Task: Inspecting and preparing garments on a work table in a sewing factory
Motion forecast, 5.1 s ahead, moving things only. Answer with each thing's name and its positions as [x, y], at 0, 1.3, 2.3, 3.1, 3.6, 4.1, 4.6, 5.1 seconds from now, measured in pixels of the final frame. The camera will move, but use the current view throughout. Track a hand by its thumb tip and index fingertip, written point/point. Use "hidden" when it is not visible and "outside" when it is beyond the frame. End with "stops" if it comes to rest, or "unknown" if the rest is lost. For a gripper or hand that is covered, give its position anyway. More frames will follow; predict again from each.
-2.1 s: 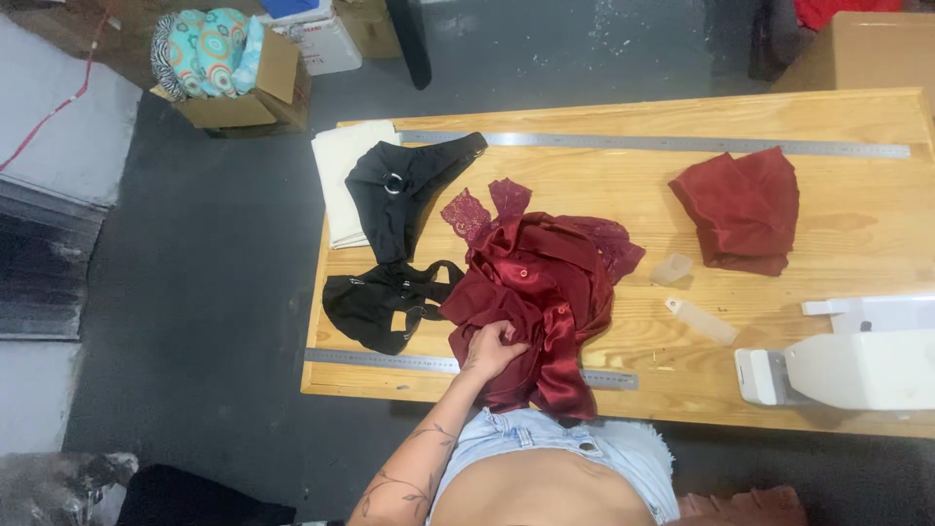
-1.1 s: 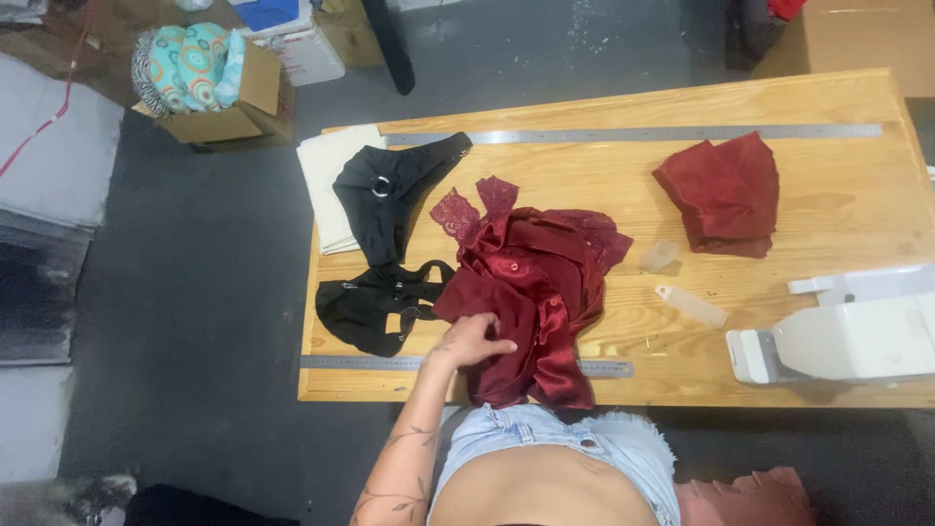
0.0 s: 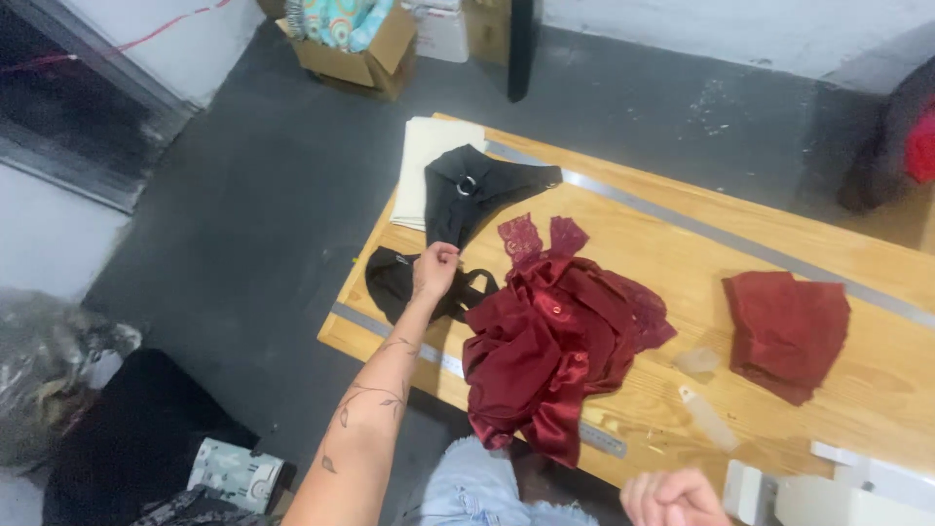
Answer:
black bikini bottom with metal rings: [473, 190] [445, 177] [507, 347] [506, 344] [521, 324] [535, 354] [524, 372] [518, 367]
left hand: [448, 255]/[456, 251] [459, 204]/[459, 211] [514, 266]/[517, 263] [512, 284]/[501, 285] [463, 216]/[499, 215] [428, 243]/[458, 242] [379, 266]/[419, 255] [375, 263]/[398, 256]
right hand: [673, 517]/[659, 500] [470, 304]/[479, 296] [574, 430]/[586, 440] [563, 394]/[568, 400] [600, 401]/[614, 393] [700, 397]/[714, 386] [692, 437]/[701, 393] [701, 431]/[707, 384]

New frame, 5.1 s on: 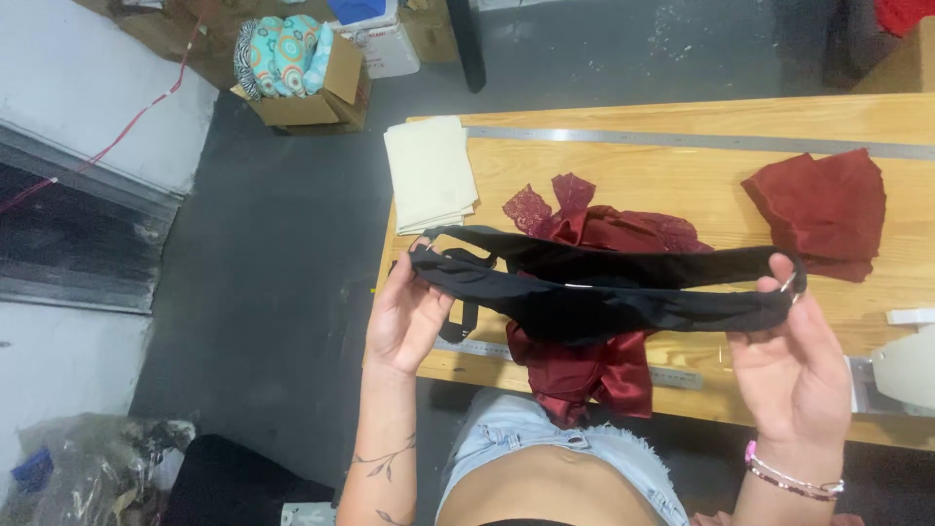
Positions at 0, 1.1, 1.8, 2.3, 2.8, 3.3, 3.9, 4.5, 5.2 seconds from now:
black bikini bottom with metal rings: [587, 298] [584, 310] [597, 309] [595, 311] [591, 303] [588, 296] [482, 177] [443, 195] [424, 151]
left hand: [406, 256]/[426, 242] [495, 334]/[489, 325] [443, 280]/[438, 259] [455, 286]/[449, 265] [474, 295]/[449, 265] [442, 285]/[427, 272] [316, 145]/[330, 133] [357, 226]/[362, 219] [320, 144]/[334, 129]
right hand: [794, 307]/[779, 261] [706, 347]/[696, 343] [765, 314]/[751, 282] [749, 316]/[745, 310] [752, 315]/[738, 305] [777, 309]/[763, 288] [646, 87]/[640, 92] [530, 221]/[534, 216] [516, 136]/[520, 139]

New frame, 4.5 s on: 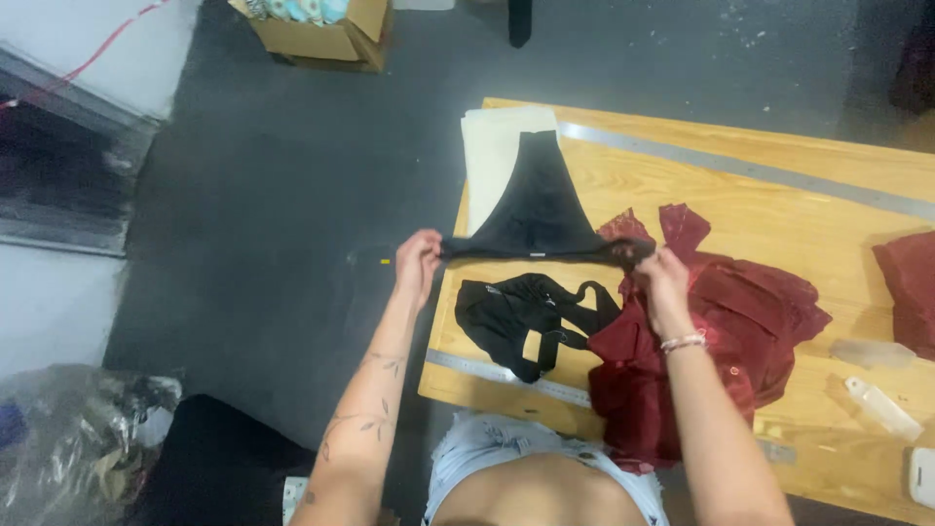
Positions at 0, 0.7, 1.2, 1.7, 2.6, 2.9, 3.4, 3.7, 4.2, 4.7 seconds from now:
black bikini bottom with metal rings: [538, 216] [537, 169] [554, 173] [559, 178] stops
small burgundy satin garment: [909, 289] [909, 289] [909, 289] [909, 289] [909, 289] [909, 289] [909, 289] [909, 289] outside [710, 388]
burgundy satin buttoned shirt: [694, 351] [694, 351] [694, 351] [694, 351] [765, 412] [771, 461] outside outside outside outside
left hand: [433, 242]/[439, 233] [412, 147]/[427, 125] [513, 133]/[491, 114] [590, 313]/[593, 279] [671, 390]/[685, 382] [658, 405]/[659, 376] [662, 414]/[663, 380] [723, 461]/[683, 420] [688, 489]/[672, 427] [813, 489]/[905, 448]
right hand: [642, 267]/[649, 262] [665, 177]/[667, 180] [618, 177]/[644, 158] [715, 366]/[719, 356] [699, 516]/[682, 489] [731, 503]/[715, 470] [766, 466]/[764, 445] [914, 419]/[915, 406] outside [890, 441]/[854, 364]

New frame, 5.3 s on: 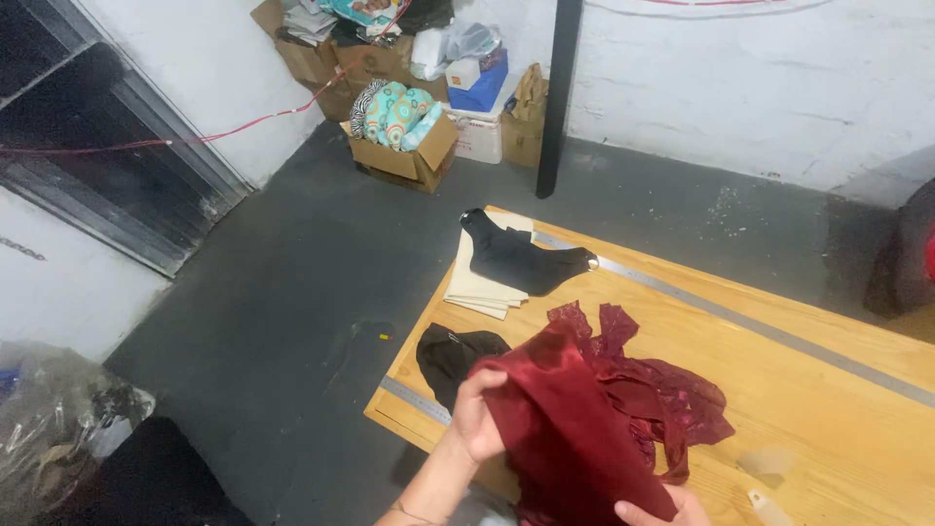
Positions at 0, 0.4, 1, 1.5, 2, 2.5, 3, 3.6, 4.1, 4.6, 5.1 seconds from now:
small burgundy satin garment: [570, 431] [566, 449] [577, 407] [552, 406] [580, 446] [594, 459] [605, 469] [592, 463] [608, 452] [607, 447] [555, 432]
left hand: [507, 378]/[532, 366] [461, 305]/[475, 308] [442, 307]/[456, 303] [512, 352]/[521, 332] [588, 446]/[585, 429] [575, 433]/[588, 438] [596, 451]/[606, 415] [609, 493]/[612, 461] [601, 467]/[611, 459] [595, 461]/[602, 457] [505, 382]/[512, 378]
right hand: [617, 505]/[613, 493] outside/[660, 525] [764, 485]/[741, 458] [636, 482]/[629, 456] [613, 478]/[618, 476] [652, 485]/[639, 480] [624, 494]/[628, 465] [593, 508]/[589, 477] [642, 505]/[648, 490] [663, 512]/[669, 508] [715, 509]/[722, 500]

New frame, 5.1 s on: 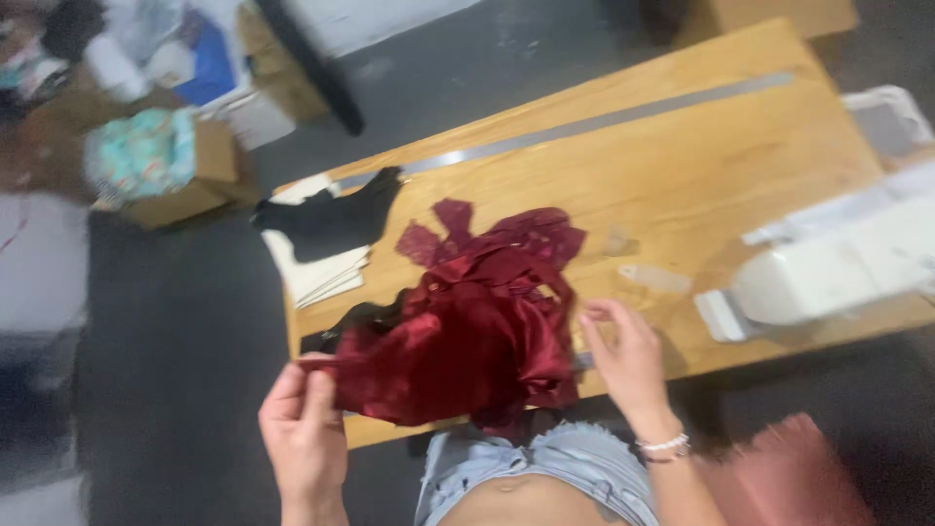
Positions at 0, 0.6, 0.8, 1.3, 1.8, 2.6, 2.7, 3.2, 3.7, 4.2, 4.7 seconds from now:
small burgundy satin garment: [427, 365] [356, 426] [329, 411] [450, 363] [432, 361] [463, 369] [470, 370] [462, 356] [419, 365] [410, 372] [420, 343]
left hand: [330, 374]/[339, 363] [238, 416]/[242, 404] [179, 387]/[178, 337] [387, 362]/[394, 357] [332, 388]/[316, 397] [418, 403]/[403, 361] [422, 398]/[400, 358] [426, 372]/[392, 348] [420, 388]/[437, 379] [393, 396]/[409, 370] [362, 381]/[364, 371]
right hand: [577, 324]/[581, 312] [460, 420]/[457, 388] [462, 414]/[479, 404] [504, 326]/[495, 309] [507, 306]/[502, 295] [519, 375]/[518, 341] [515, 373]/[516, 335] [468, 413]/[428, 359] [428, 414]/[393, 381] [416, 364]/[415, 353] [412, 342]/[421, 323]

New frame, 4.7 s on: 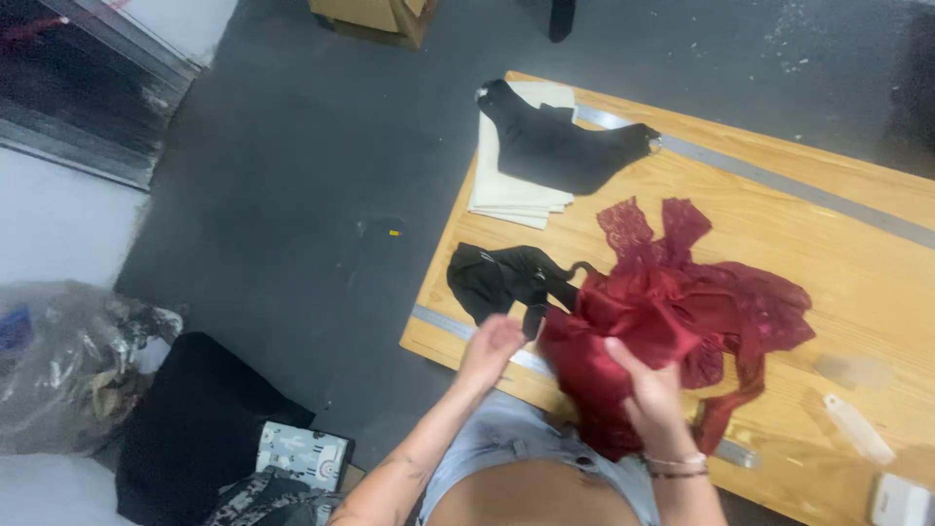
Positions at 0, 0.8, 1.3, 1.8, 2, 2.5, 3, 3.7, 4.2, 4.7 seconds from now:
black underwear with striped waistband: [500, 282] [502, 262] [460, 214] [524, 278] [570, 283] [638, 357] [619, 361] [638, 400] [648, 399] [653, 398]
small burgundy satin garment: [614, 348] [646, 320] [543, 296] [543, 281] stops
left hand: [520, 334]/[521, 323] [475, 207]/[474, 205] [481, 229]/[496, 178] [542, 309]/[570, 247] [594, 359]/[629, 250] [586, 277]/[588, 235] [689, 447]/[707, 415] [657, 424]/[684, 427] [660, 466]/[696, 436] [673, 465]/[698, 441]
right hand: [607, 342]/[624, 329] [639, 326]/[662, 314] [537, 284]/[562, 266] [565, 303]/[562, 271] [597, 346]/[590, 331] [709, 425]/[701, 413] [690, 438]/[677, 438] [667, 501]/[678, 459] [696, 497]/[693, 468] [705, 493]/[695, 464]

